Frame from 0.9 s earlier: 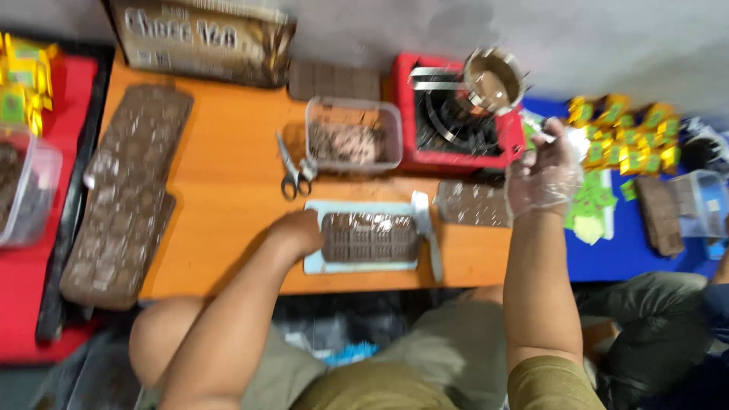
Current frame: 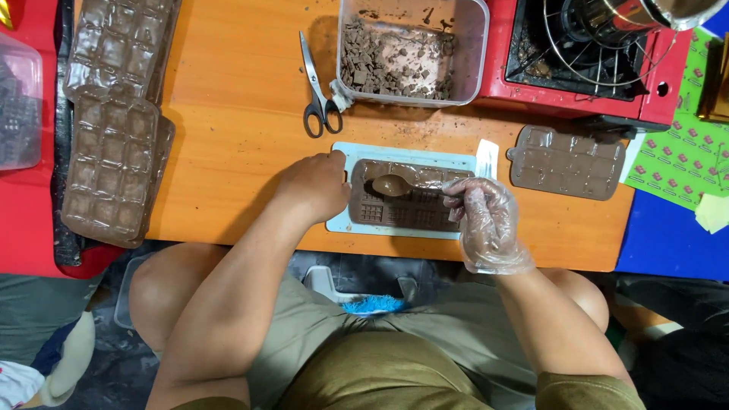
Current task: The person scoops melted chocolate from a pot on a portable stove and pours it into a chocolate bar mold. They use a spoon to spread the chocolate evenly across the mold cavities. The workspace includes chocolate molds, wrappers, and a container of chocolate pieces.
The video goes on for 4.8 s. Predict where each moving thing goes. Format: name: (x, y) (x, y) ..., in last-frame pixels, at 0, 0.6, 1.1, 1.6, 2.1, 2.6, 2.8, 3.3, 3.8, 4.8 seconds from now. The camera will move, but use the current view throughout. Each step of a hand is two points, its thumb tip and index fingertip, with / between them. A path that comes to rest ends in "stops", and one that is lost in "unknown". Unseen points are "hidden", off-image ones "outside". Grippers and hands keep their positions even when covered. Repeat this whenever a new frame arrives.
metal spoon: (419, 186) (404, 189) (405, 189) (413, 188) (414, 189) (413, 196) (412, 196) (408, 199) (405, 200) (399, 204)
right hand: (470, 185)/(449, 192) (452, 187)/(434, 193) (449, 188)/(433, 192) (452, 188)/(437, 196) (454, 193)/(440, 199) (448, 203)/(434, 207) (445, 208)/(432, 210) (441, 213)/(423, 212) (439, 214)/(420, 212) (434, 220)/(415, 217)

